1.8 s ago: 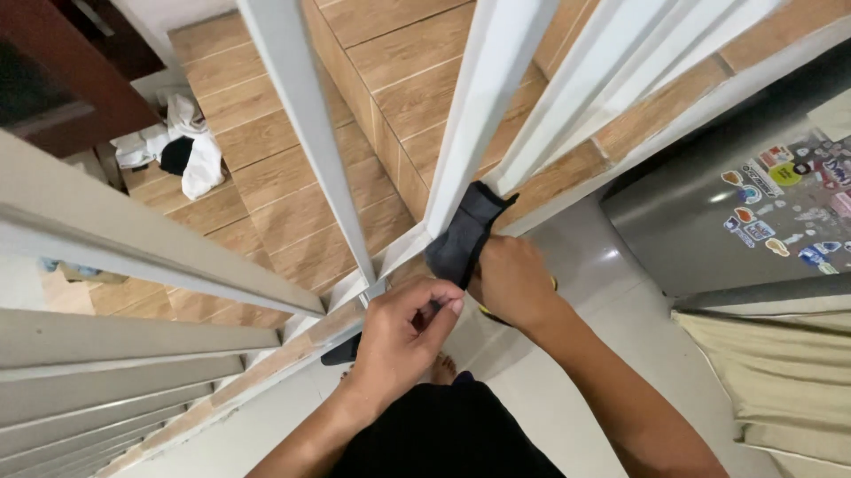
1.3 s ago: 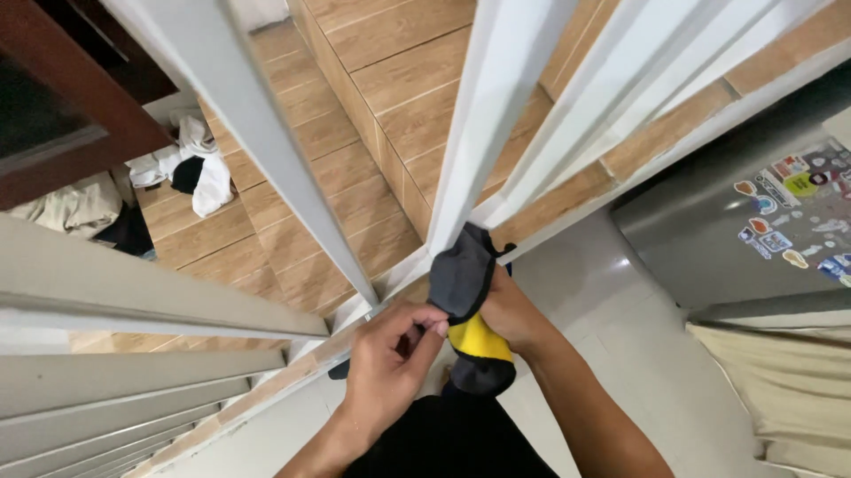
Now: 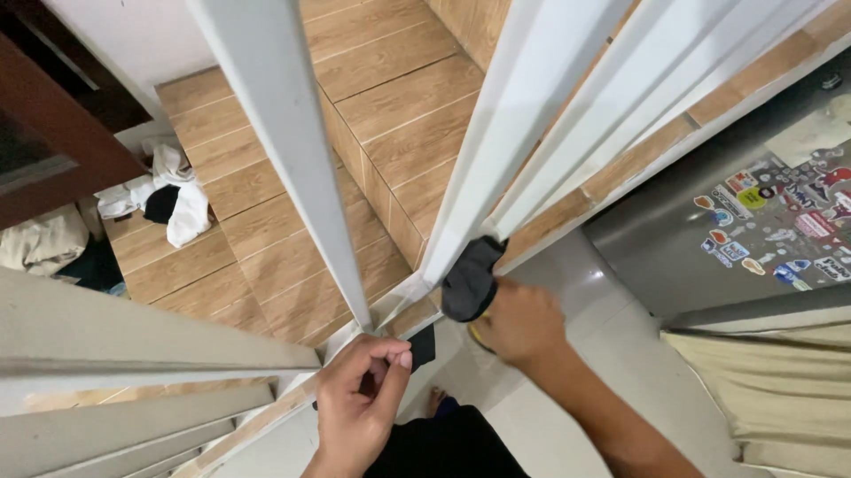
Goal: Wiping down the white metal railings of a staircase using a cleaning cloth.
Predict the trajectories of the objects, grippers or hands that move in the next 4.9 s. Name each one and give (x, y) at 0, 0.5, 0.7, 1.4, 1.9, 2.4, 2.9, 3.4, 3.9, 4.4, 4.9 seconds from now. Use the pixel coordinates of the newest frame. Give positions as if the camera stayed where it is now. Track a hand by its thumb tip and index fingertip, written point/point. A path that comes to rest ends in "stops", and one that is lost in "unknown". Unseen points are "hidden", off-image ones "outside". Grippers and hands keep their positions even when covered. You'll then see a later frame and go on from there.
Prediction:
grey and yellow cleaning cloth: (471, 279) (490, 260) (499, 261) (479, 253) (475, 252) (478, 266) (507, 266) (503, 258) (475, 271) (469, 280) (453, 272)
left hand: (405, 356)/(404, 347) (391, 365)/(388, 357) (394, 364)/(390, 356) (390, 347)/(388, 341) (442, 343)/(423, 286) (460, 331)/(425, 268) (465, 343)/(423, 264) (456, 346)/(424, 264) (474, 347)/(430, 262) (468, 355)/(428, 267) (461, 358)/(422, 264)
right hand: (474, 316)/(490, 297) (491, 292)/(512, 287) (503, 298)/(523, 293) (488, 280)/(504, 272) (482, 283)/(499, 280) (492, 308)/(508, 288) (513, 307)/(530, 290) (510, 294)/(531, 284) (485, 316)/(486, 295) (484, 321)/(483, 295) (458, 291)/(460, 263)

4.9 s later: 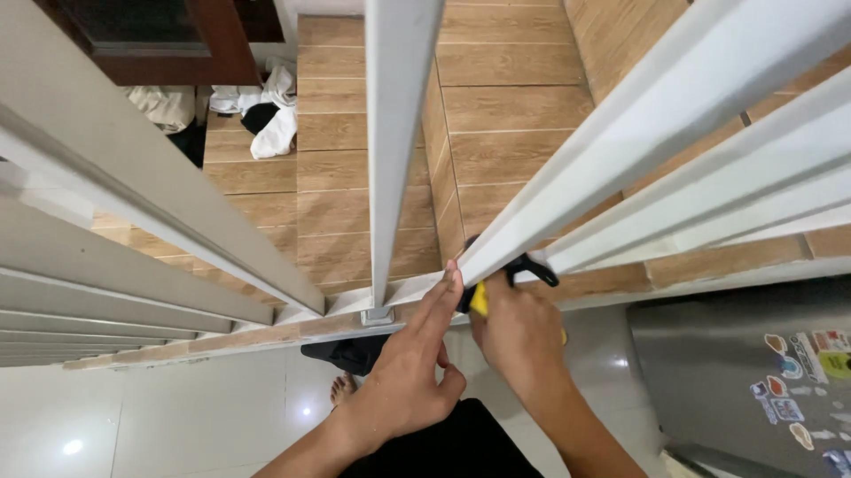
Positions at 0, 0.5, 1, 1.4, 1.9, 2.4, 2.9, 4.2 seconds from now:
grey and yellow cleaning cloth: (481, 288) (486, 298) (610, 417) (599, 415) (554, 390) (523, 404) (452, 386) (451, 316)
left hand: (452, 370)/(456, 266) (442, 368)/(456, 266) (528, 376)/(540, 379) (554, 382)/(545, 388) (517, 356)/(530, 352) (509, 340)/(514, 339) (372, 368)/(370, 359) (345, 386)/(353, 373)
right hand: (477, 308)/(492, 283) (474, 338)/(486, 311) (552, 401)/(531, 377) (563, 384)/(561, 386) (525, 383)/(549, 336) (537, 439)/(537, 390) (442, 405)/(442, 369) (431, 325)/(443, 335)

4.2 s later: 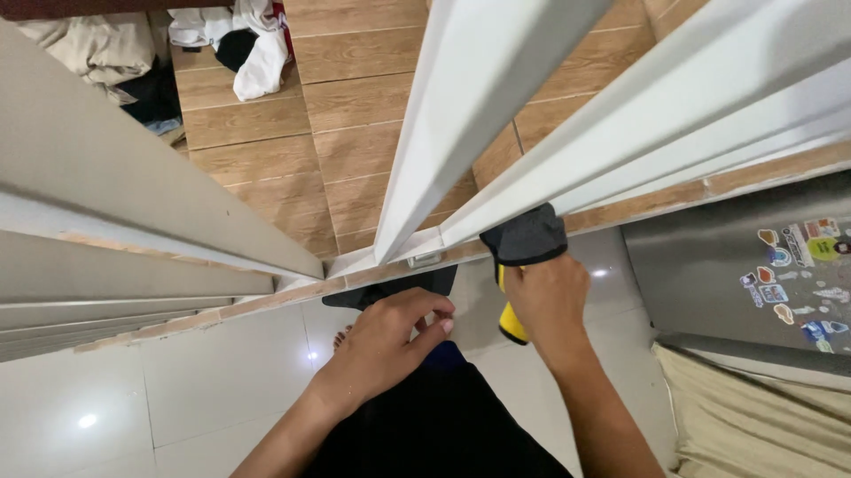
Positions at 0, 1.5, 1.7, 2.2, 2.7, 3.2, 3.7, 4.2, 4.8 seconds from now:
grey and yellow cleaning cloth: (524, 243) (468, 273) (463, 271) (466, 263) (502, 291) (523, 239) (531, 249) (487, 240) (485, 245)
left hand: (450, 323)/(450, 310) (451, 325)/(450, 318) (451, 324)/(447, 316) (446, 330)/(444, 324) (440, 328)/(438, 322) (453, 331)/(452, 326) (437, 340)/(436, 333) (440, 336)/(440, 329) (433, 327)/(430, 320)
right hand: (504, 254)/(517, 263) (457, 286)/(449, 276) (453, 270)/(447, 262) (452, 270)/(453, 265) (494, 301)/(490, 292) (497, 271)/(512, 274) (501, 281)/(524, 289) (465, 276)/(483, 269) (475, 287)/(495, 285)

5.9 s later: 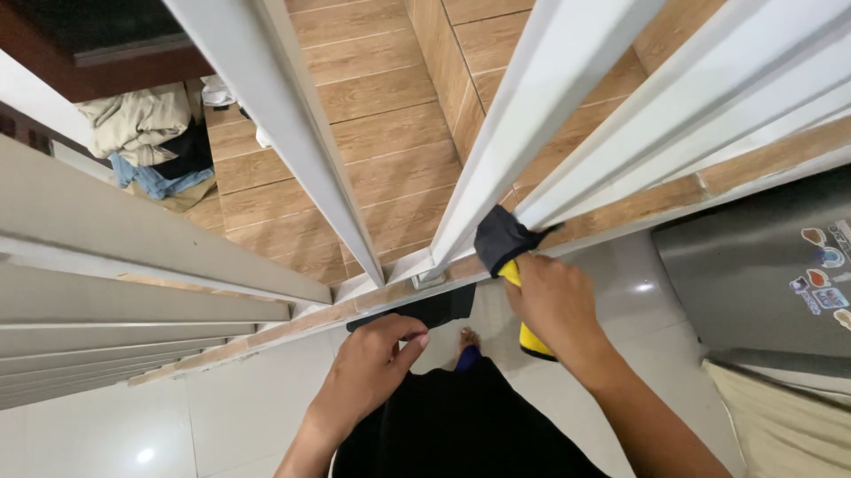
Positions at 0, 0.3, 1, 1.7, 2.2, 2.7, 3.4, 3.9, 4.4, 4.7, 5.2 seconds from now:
grey and yellow cleaning cloth: (505, 244) (467, 262) (524, 355) (462, 365) (455, 393) (492, 355) (458, 311) (408, 344) (410, 368) (417, 380) (412, 383)
left hand: (426, 337)/(423, 329) (426, 337)/(422, 331) (481, 342)/(470, 351) (468, 361)/(485, 337) (464, 377)/(485, 358) (395, 354)/(398, 351) (366, 393)/(369, 370) (337, 386)/(344, 363) (377, 325)/(378, 320) (388, 312)/(391, 308) (420, 324)/(426, 309)
right hand: (493, 280)/(512, 276) (457, 298)/(471, 288) (585, 366)/(503, 308) (558, 359)/(476, 330) (529, 387)/(491, 341) (484, 386)/(477, 358) (419, 332)/(420, 324) (432, 365)/(415, 327) (441, 388)/(426, 338) (450, 389)/(430, 371) (437, 390)/(423, 359)

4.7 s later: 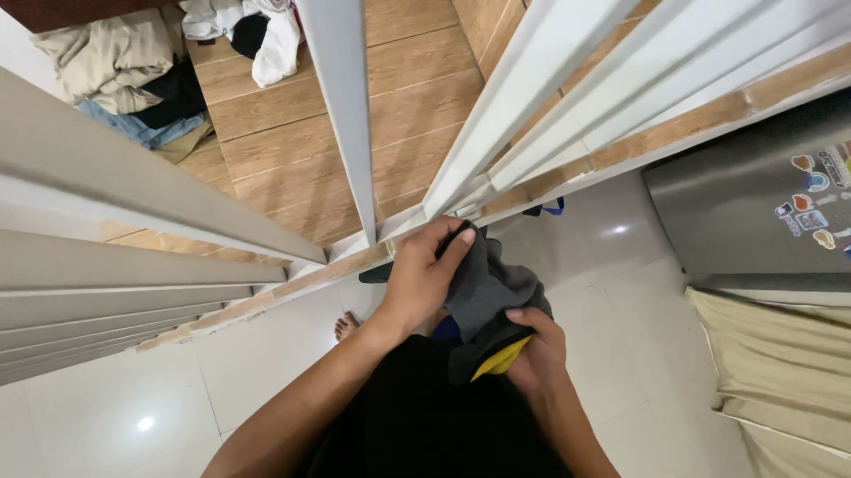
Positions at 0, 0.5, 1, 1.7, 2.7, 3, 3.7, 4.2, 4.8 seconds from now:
grey and yellow cleaning cloth: (492, 303) (488, 306) (528, 239) (507, 231) (464, 242) (453, 263) (513, 214) (499, 314) (474, 240)
left hand: (471, 234)/(468, 232) (507, 243)/(507, 229) (418, 301)/(418, 293) (410, 305)/(412, 297) (422, 302)/(422, 294) (413, 305)/(413, 296) (402, 312)/(400, 302) (425, 311)/(424, 302) (415, 318)/(415, 308)
right hand: (517, 312)/(493, 298) (508, 312)/(483, 288) (483, 238)/(487, 225) (474, 227)/(458, 198) (442, 246)/(441, 263) (448, 239)/(443, 242) (475, 219)/(472, 195) (507, 277)/(488, 280) (466, 238)/(486, 183)

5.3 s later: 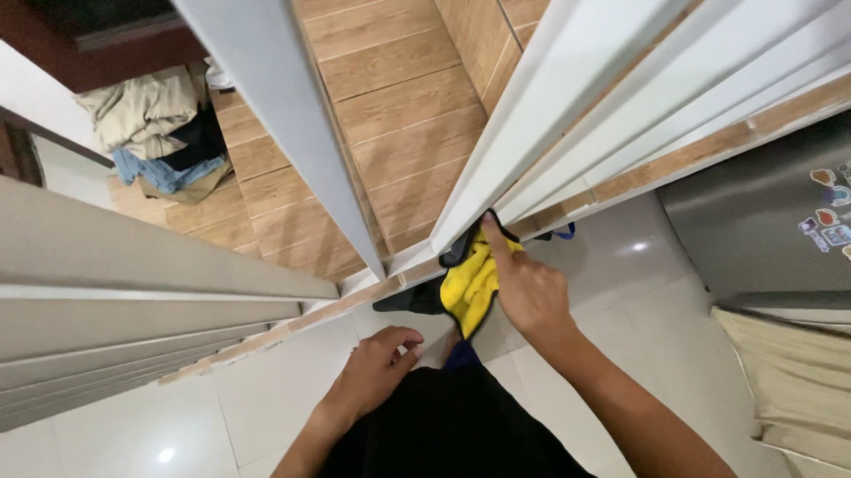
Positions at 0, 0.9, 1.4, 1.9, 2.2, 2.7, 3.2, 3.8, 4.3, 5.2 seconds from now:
grey and yellow cleaning cloth: (472, 275) (470, 259) (440, 280) (437, 300) (450, 327) (547, 345) (569, 366) (579, 376) (569, 359) (473, 356)
left hand: (417, 349)/(418, 338) (404, 350)/(404, 341) (412, 356)/(411, 346) (416, 356)/(416, 347) (402, 337)/(401, 327) (502, 340)/(498, 290) (501, 326)/(495, 316) (502, 309)/(533, 290) (533, 285)/(538, 290) (382, 347)/(384, 343)
right hand: (508, 265)/(493, 211) (497, 271)/(484, 211) (466, 299)/(458, 237) (454, 290)/(450, 233) (458, 313)/(456, 255) (518, 316)/(511, 274) (558, 327)/(531, 311) (680, 345)/(589, 336) (612, 321)/(539, 320) (454, 345)/(427, 349)

